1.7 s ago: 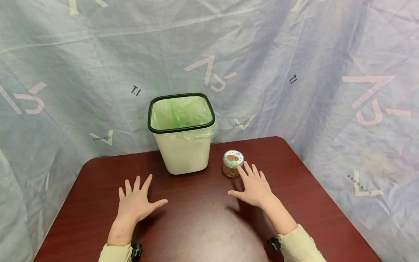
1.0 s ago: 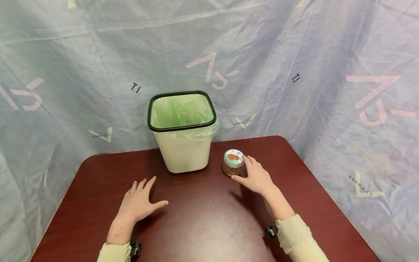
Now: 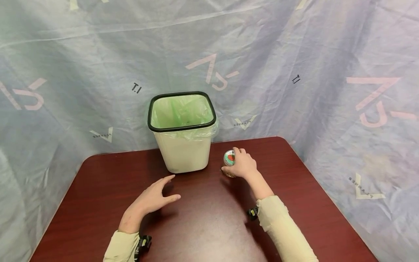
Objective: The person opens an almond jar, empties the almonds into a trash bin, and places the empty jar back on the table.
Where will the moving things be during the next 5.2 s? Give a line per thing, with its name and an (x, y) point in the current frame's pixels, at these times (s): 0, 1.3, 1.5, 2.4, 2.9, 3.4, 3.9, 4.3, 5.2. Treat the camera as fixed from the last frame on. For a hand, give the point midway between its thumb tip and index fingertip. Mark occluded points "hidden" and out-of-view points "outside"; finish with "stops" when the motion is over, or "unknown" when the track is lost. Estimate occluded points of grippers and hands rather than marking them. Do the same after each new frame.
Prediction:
clear plastic almond jar: (230, 167) (218, 172) (214, 174) (196, 186) (188, 186) (186, 186) stops
round jar lid with colorful label and white inside: (232, 158) (220, 161) (217, 163) (204, 175) (199, 176) (197, 177) stops
left hand: (177, 186) (182, 186) (182, 185) (186, 185) (188, 189) (187, 189) stops
right hand: (229, 158) (219, 162) (215, 164) (199, 178) (193, 178) stops

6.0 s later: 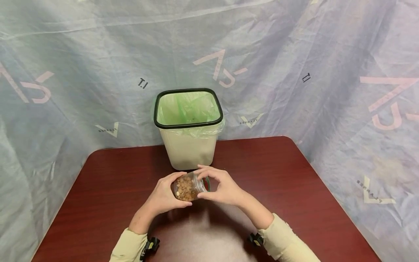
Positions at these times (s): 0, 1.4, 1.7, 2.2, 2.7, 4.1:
right hand: (198, 188) (198, 180) (197, 185) (202, 189) (202, 178) (205, 174)

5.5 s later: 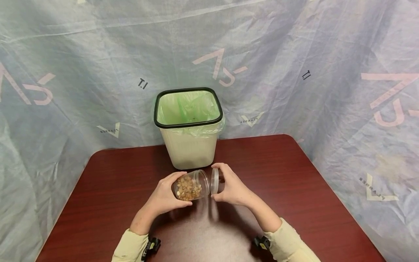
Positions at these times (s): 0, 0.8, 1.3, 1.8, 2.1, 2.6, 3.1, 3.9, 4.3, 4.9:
round jar lid with colorful label and white inside: (215, 182) (227, 172) (243, 162) (250, 155) (253, 154) (256, 156) (256, 159) (258, 162) (258, 162) hidden
right hand: (213, 182) (224, 171) (241, 162) (251, 157) (254, 156) (256, 158) (258, 161) (257, 151) (249, 130) (229, 103)

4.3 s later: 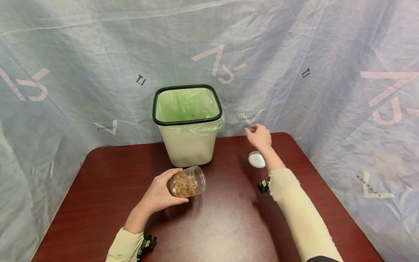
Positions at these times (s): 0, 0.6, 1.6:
clear plastic almond jar: (187, 183) (188, 183) (180, 168)
left hand: (186, 186) (187, 186) (179, 171)
right hand: (248, 128) (228, 101) (218, 102)

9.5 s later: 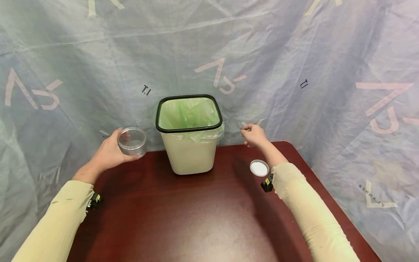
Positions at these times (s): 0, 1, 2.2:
clear plastic almond jar: (132, 143) (142, 163) (143, 169)
left hand: (133, 145) (142, 165) (143, 171)
right hand: (242, 130) (244, 148) (238, 155)

